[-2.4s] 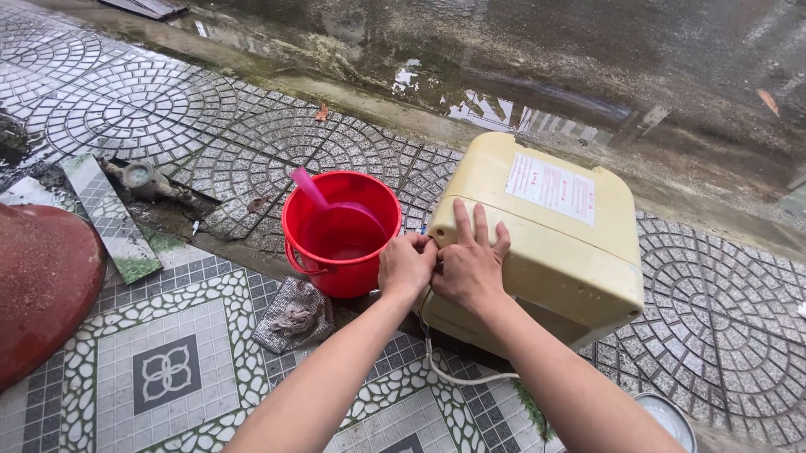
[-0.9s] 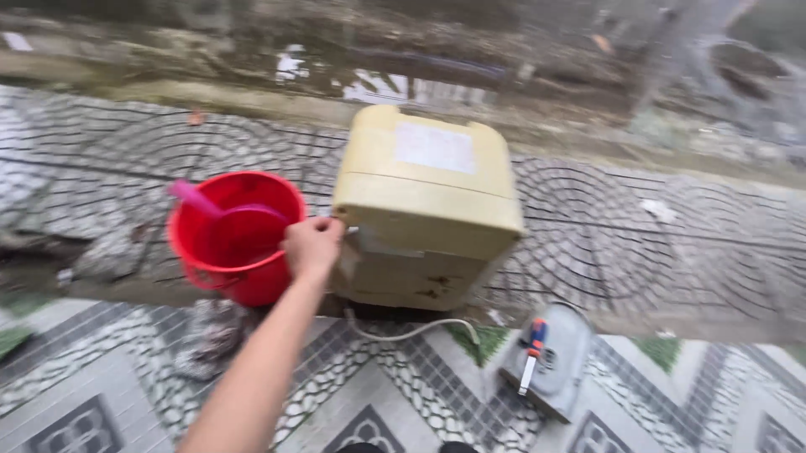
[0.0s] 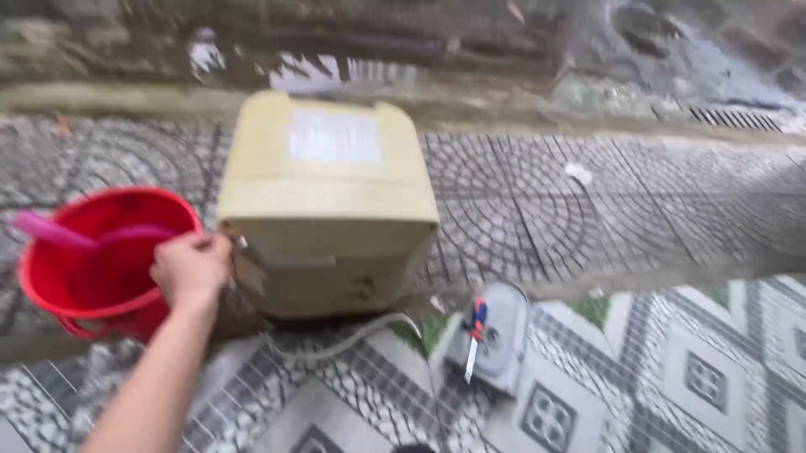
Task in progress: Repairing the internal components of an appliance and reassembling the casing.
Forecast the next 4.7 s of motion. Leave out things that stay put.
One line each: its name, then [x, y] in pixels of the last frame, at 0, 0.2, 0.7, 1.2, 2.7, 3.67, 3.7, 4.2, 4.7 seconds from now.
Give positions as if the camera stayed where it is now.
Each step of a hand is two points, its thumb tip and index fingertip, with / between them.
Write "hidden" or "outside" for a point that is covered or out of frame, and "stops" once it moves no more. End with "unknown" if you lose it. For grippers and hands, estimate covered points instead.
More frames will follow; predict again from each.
small silver wrench: [236, 243] [268, 239] hidden hidden hidden hidden hidden hidden hidden
left hand: [247, 224]/[246, 222] [251, 232]/[251, 230] [246, 231]/[253, 231] [251, 232]/[255, 234] [254, 237]/[259, 235] [253, 235]/[254, 230] [253, 234]/[254, 230] [254, 239]/[254, 229] [258, 240]/[257, 228]
right hand: outside/[719, 437] [481, 335]/[477, 334] [274, 268]/[265, 246] [247, 261]/[268, 255] [243, 262]/[264, 254] [247, 268]/[264, 251] [246, 268]/[264, 252] [250, 268]/[264, 252] [254, 256]/[254, 253]

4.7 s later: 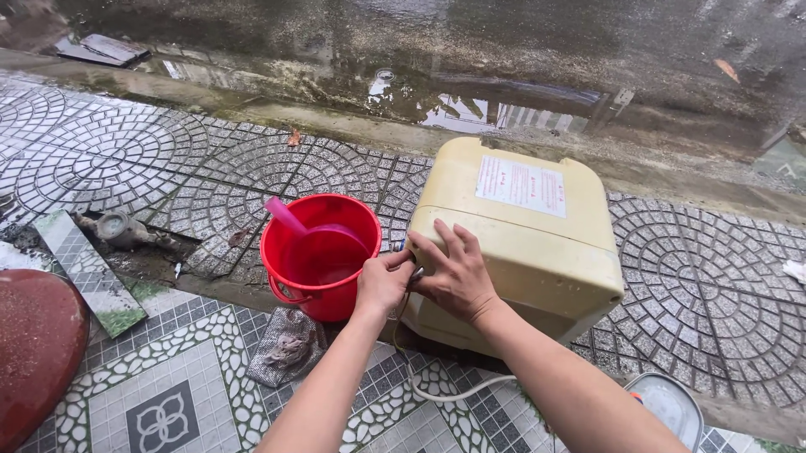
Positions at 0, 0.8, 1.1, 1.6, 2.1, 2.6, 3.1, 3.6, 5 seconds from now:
right hand: [410, 276]/[412, 273] [411, 267]/[424, 270] [416, 266]/[424, 267] [418, 272]/[422, 271] [418, 274]/[422, 271] [418, 280]/[423, 274] [407, 287]/[421, 273] [407, 285]/[418, 270] [406, 295]/[412, 272]

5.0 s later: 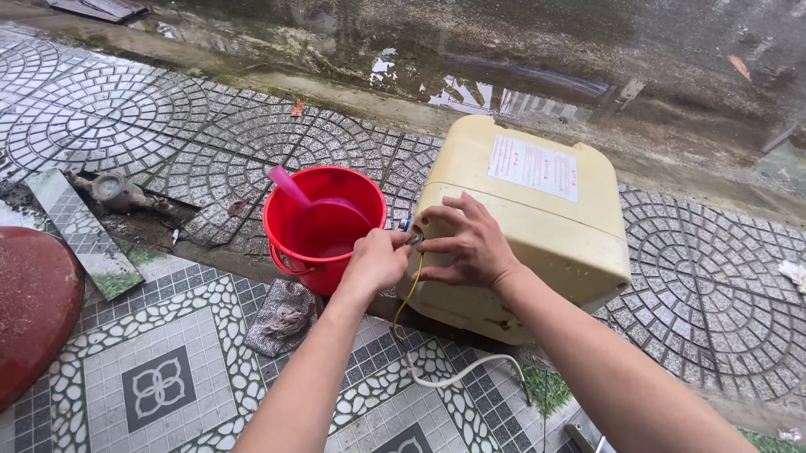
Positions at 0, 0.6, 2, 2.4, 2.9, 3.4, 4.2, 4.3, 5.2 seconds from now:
white power cord with yellow wire: [432, 385] [432, 385] [438, 373] [513, 337] [772, 253] [793, 366] outside [771, 439] [771, 439]
small silver wrench: [408, 240] [410, 237] [417, 356] [448, 314] [441, 283] [464, 292] [458, 285] [438, 268] [393, 250]
left hand: [412, 250]/[416, 237] [414, 245]/[421, 240] [436, 376]/[406, 378] [466, 257]/[471, 298] [411, 232]/[439, 241] [441, 242]/[460, 253] [444, 232]/[457, 242] [438, 210]/[445, 221] [480, 249]/[460, 214]
right hand: [413, 272]/[420, 250] [408, 274]/[417, 239] [517, 200]/[521, 194] [535, 393]/[469, 361] outside/[783, 212] [693, 289]/[704, 295] [650, 433]/[668, 431] [655, 365]/[673, 372] [590, 268]/[642, 248]

